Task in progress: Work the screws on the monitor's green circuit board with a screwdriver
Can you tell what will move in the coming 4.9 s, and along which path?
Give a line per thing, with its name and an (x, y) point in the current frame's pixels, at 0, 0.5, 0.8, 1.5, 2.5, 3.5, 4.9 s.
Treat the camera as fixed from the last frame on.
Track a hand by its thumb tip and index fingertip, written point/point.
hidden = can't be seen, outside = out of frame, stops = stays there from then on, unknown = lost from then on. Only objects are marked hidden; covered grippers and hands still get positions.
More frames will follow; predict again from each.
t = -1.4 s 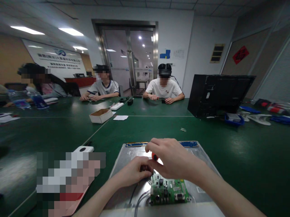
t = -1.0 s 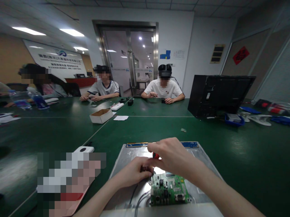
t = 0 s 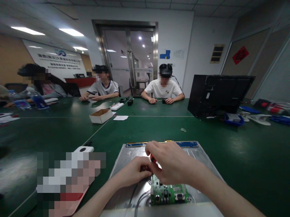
right hand: (153, 165)/(149, 158) (146, 157)/(155, 156) (145, 163)/(145, 162) (145, 164)/(154, 161) (140, 173)/(149, 175) (149, 149)/(161, 154) (143, 153)/(153, 156)

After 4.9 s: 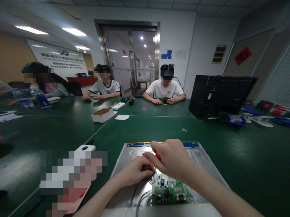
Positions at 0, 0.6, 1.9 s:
right hand: (145, 153)/(155, 156) (152, 159)/(158, 152) (155, 163)/(156, 154)

